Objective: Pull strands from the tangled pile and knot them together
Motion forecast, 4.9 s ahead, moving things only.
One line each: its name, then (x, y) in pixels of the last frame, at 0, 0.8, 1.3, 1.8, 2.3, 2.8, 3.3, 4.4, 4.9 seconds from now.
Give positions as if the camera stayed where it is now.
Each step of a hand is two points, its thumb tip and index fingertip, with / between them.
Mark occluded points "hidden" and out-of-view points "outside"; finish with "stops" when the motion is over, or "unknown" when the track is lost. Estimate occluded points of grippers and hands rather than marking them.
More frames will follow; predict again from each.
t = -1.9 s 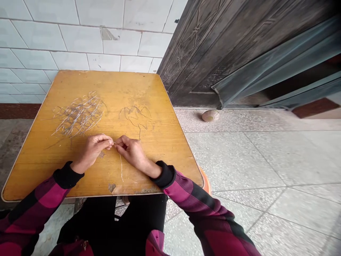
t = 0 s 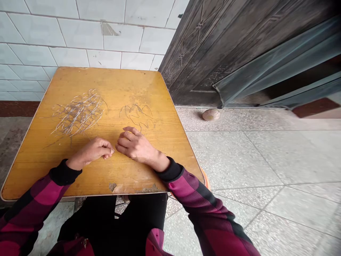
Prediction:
thin silver wire strand: (120, 146) (118, 138) (118, 135) (118, 136) (118, 135) (117, 137) (117, 138) (121, 143) (117, 146)
left hand: (111, 152)/(111, 156) (111, 150)/(111, 153) (112, 143)/(110, 148) (109, 133)/(110, 136) (108, 132)/(112, 137) (111, 137)/(114, 139) (115, 139)/(115, 145) (112, 137)/(113, 139) (113, 138)/(114, 143)
right hand: (118, 146)/(119, 148) (121, 139)/(122, 142) (118, 135)/(119, 135) (119, 135)/(120, 138) (116, 141)/(115, 136) (117, 140)/(118, 146) (117, 138)/(118, 143) (123, 141)/(122, 144) (114, 147)/(115, 149)

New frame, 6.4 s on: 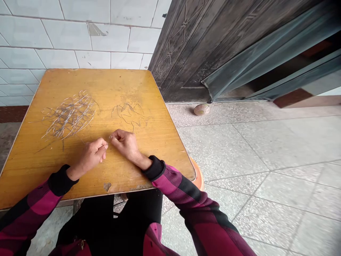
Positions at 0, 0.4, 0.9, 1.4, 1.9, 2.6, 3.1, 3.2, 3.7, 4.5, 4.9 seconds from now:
thin silver wire strand: (109, 139) (110, 138) (108, 141) (110, 141) (111, 140) (109, 143) (112, 143) (112, 143) (112, 144) (124, 146) (123, 147)
left hand: (106, 146)/(105, 151) (100, 138)/(100, 141) (99, 138)/(102, 135) (103, 141)/(102, 140) (104, 141)/(102, 139) (106, 140)/(105, 137) (110, 144)/(110, 143) (109, 145)/(110, 145) (110, 144)/(110, 144) (120, 168)/(118, 148) (121, 170)/(117, 148)
right hand: (111, 137)/(112, 141) (117, 137)/(116, 134) (113, 139)/(114, 140) (112, 142)/(112, 140) (117, 141)/(112, 141) (109, 146)/(111, 143) (113, 144)/(112, 143) (114, 144)/(112, 144) (114, 142)/(113, 145) (129, 147)/(131, 143) (122, 155)/(128, 146)

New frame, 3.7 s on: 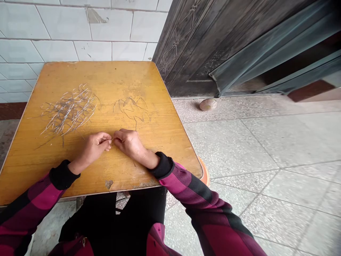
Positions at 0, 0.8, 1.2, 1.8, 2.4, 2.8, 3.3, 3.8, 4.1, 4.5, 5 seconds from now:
thin silver wire strand: (113, 140) (126, 143) (125, 143) (125, 141) (128, 140) (125, 125) (127, 114) (128, 107) hidden hidden hidden
thin silver wire strand: hidden hidden hidden hidden hidden hidden hidden hidden hidden (81, 119) (66, 111)
left hand: (111, 141)/(111, 140) (122, 166)/(120, 144) (123, 168)/(119, 145) (103, 141)/(105, 136) (124, 171)/(125, 149) (122, 130)/(126, 128) (123, 121)/(122, 127) (126, 109)/(125, 108) (78, 111)/(79, 112) (85, 122)/(85, 124) (61, 104)/(65, 106)
right hand: (116, 138)/(114, 141) (131, 143)/(133, 139) (124, 152)/(131, 143) (129, 149)/(134, 140) (150, 114)/(151, 118) (157, 110)/(158, 114) (158, 108)/(158, 112) (144, 117)/(144, 117) (148, 111)/(145, 111) (146, 112)/(144, 113) (145, 114)/(142, 115)

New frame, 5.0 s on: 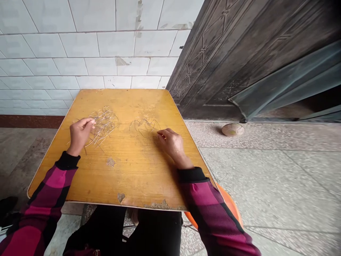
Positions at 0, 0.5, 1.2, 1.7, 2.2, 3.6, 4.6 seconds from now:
thin silver wire strand: (95, 127) (84, 126) (118, 133) (126, 143) (126, 150) (132, 151) (127, 156)
left hand: (93, 121)/(95, 123) (78, 116)/(76, 118) (103, 134)/(103, 131) (117, 144)/(119, 140) (122, 151)/(121, 155) (120, 157)/(118, 162) (124, 158)/(123, 163)
right hand: (159, 134)/(157, 135) (157, 136)/(155, 136) (128, 140)/(128, 140) (132, 144)/(132, 148) (136, 146)/(132, 149) (142, 147)/(134, 147) (130, 155)/(128, 158)

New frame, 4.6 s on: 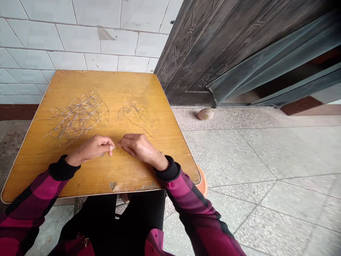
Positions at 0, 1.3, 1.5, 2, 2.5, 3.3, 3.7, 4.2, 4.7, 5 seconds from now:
thin silver wire strand: (117, 145) (112, 137) (110, 137) (111, 135) (115, 139) (115, 150) (116, 149) (121, 146) (120, 145) (121, 141)
left hand: (114, 147)/(113, 153) (108, 135)/(108, 139) (105, 132)/(106, 134) (104, 130)/(104, 132) (105, 131)/(105, 133) (113, 144)/(112, 150) (112, 143)/(112, 149) (111, 142)/(110, 148) (112, 144)/(110, 151) (110, 141)/(108, 147)
right hand: (120, 144)/(118, 147) (119, 142)/(113, 139) (119, 142)/(112, 138) (119, 142)/(113, 138) (121, 141)/(118, 144) (121, 151)/(119, 155) (124, 150)/(119, 150) (127, 142)/(126, 145) (126, 142)/(125, 145) (131, 138)/(129, 141)

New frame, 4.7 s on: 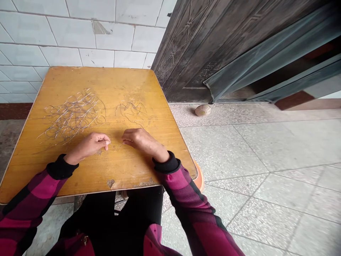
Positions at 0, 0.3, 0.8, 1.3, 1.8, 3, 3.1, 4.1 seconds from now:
thin silver wire strand: (117, 143) (118, 139) (118, 139) (116, 141) (115, 142) (112, 139) (112, 139) (113, 135)
right hand: (123, 140)/(122, 143) (129, 135)/(126, 138) (125, 134)/(125, 138) (122, 138)/(121, 142) (120, 141)/(119, 143) (118, 140)/(114, 138) (119, 142)/(113, 138) (115, 140)/(113, 138)

